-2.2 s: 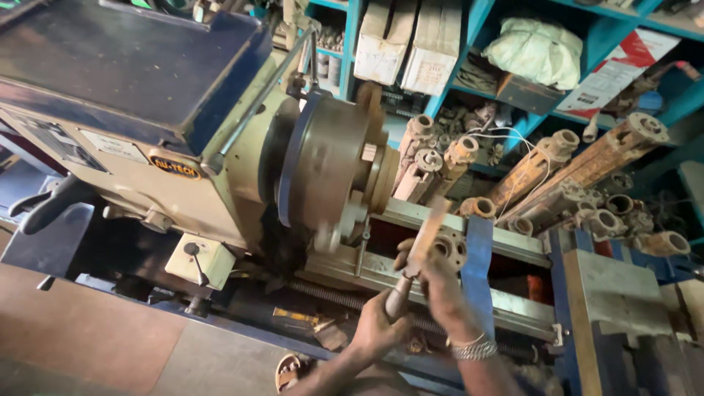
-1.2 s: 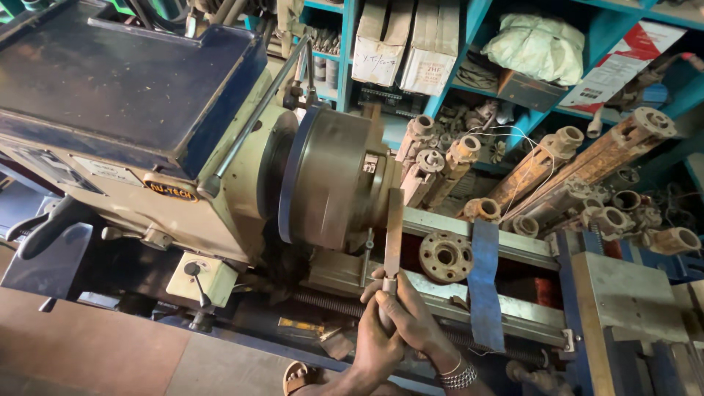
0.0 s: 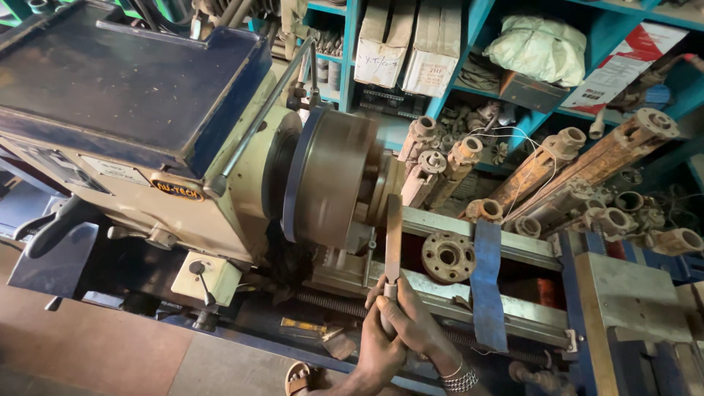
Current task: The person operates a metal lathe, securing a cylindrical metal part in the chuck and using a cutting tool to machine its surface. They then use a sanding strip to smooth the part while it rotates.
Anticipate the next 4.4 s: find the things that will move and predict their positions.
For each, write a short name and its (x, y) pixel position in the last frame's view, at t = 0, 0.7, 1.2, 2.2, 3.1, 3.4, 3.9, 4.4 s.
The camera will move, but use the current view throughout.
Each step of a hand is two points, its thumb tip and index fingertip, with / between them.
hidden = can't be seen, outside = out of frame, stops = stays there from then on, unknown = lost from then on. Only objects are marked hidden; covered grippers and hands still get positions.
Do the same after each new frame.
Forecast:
flat metal file with handle: (393, 265) (422, 276) (403, 268) (395, 264) (396, 270) (402, 307) (442, 295) (428, 318)
left hand: (410, 325)/(395, 294) (428, 342)/(422, 320) (419, 344)/(412, 326) (414, 345)/(405, 325) (409, 351)/(398, 348) (412, 380)/(391, 351) (385, 356)/(369, 330) (245, 270)/(194, 250)
right hand: (380, 298)/(377, 288) (406, 304)/(402, 289) (385, 305)/(386, 306) (382, 298)/(382, 297) (388, 292)/(388, 301) (385, 309)/(389, 321) (425, 298)/(424, 305) (414, 317)/(420, 315)

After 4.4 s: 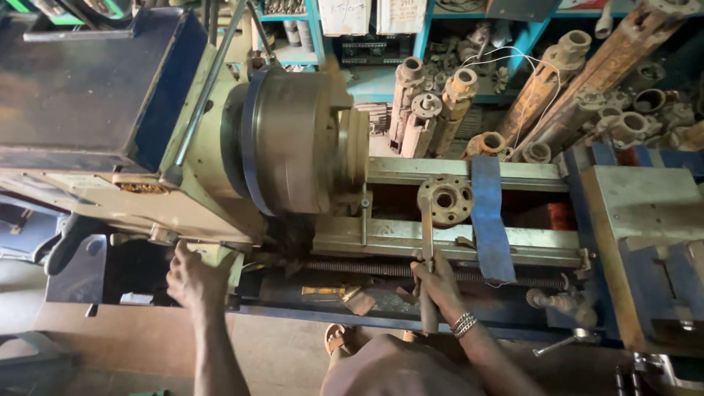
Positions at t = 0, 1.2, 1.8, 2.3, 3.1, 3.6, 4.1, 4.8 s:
flat metal file with handle: (428, 262) (432, 259) (433, 258) (434, 256) (436, 257) (423, 208) (411, 217) (411, 217)
folded brown sanding strip: (465, 242) (465, 242) (465, 242) (465, 242) (465, 242) (465, 242) (471, 236) (497, 193)
right hand: (413, 264)/(420, 260) (422, 262)/(425, 261) (422, 261)/(426, 260) (424, 261)/(426, 259) (424, 261)/(427, 258) (418, 231)/(426, 210) (470, 249)/(471, 232) (483, 205)/(484, 194)

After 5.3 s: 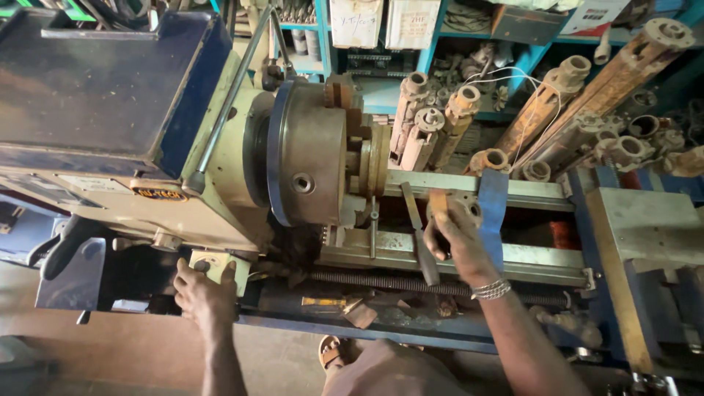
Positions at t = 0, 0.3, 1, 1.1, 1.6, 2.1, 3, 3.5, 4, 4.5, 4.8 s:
folded brown sanding strip: (439, 206) (431, 223) (408, 203) (400, 204) (383, 209) (383, 209) (383, 210) (385, 210) (385, 209) stops
right hand: (446, 215)/(421, 212) (432, 221)/(409, 230) (410, 207)/(402, 220) (405, 212)/(398, 226) (392, 213)/(387, 221) (391, 214)/(385, 222) (390, 215)/(386, 223) (391, 214)/(388, 224) (388, 213)/(385, 225) (390, 209)/(388, 221) (383, 214)/(382, 224)

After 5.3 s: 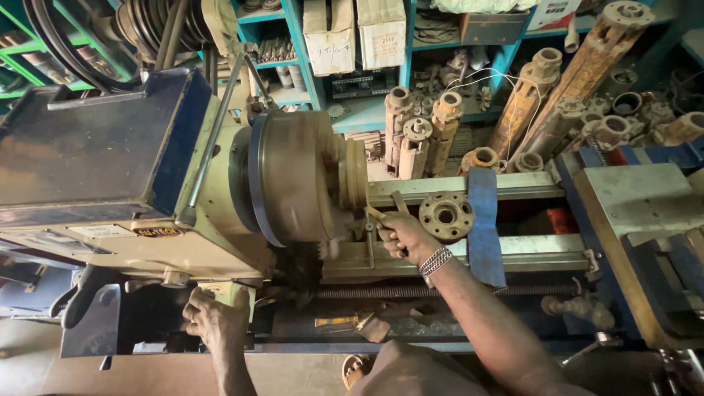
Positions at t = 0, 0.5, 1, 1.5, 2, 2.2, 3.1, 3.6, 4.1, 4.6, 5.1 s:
folded brown sanding strip: (375, 215) (375, 215) (376, 215) (377, 215) (404, 189) (404, 182) (365, 169) stops
left hand: (246, 292)/(197, 292) (246, 293)/(197, 292) (248, 291)/(198, 290) (248, 292)/(200, 290) (247, 294)/(201, 293) (241, 293)/(199, 292) (63, 149)/(45, 144) (57, 147)/(41, 141) (56, 149)/(44, 142) (61, 149)/(50, 144) (63, 151)/(51, 146)
right hand: (382, 217)/(381, 229) (381, 217)/(380, 229) (381, 217)/(380, 232) (383, 221)/(384, 236) (409, 203)/(401, 212) (403, 203)/(395, 202) (365, 180)/(365, 180) (363, 180)/(367, 187) (365, 180)/(370, 190) stops

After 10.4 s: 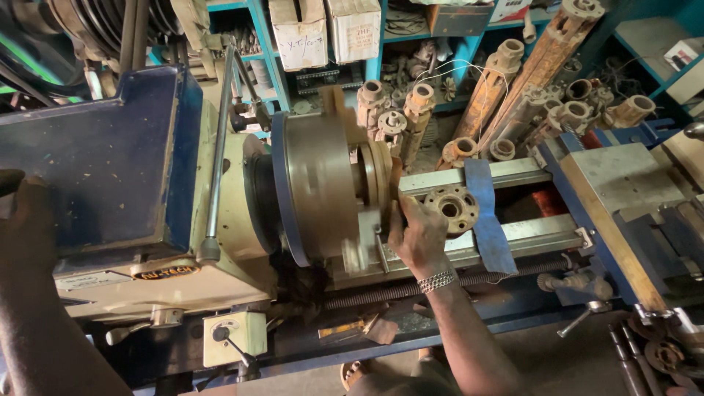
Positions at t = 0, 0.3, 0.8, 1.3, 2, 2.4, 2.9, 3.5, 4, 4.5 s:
folded brown sanding strip: (395, 180) (410, 175) (433, 189) (401, 186) (397, 185) (397, 185) (397, 185) (396, 187) stops
right hand: (394, 204)/(395, 196) (408, 195)/(410, 194) (437, 207)/(431, 190) (404, 192)/(409, 188) (397, 195)/(403, 192) (397, 195)/(402, 194) (397, 194)/(401, 193) (396, 198)/(399, 198) stops

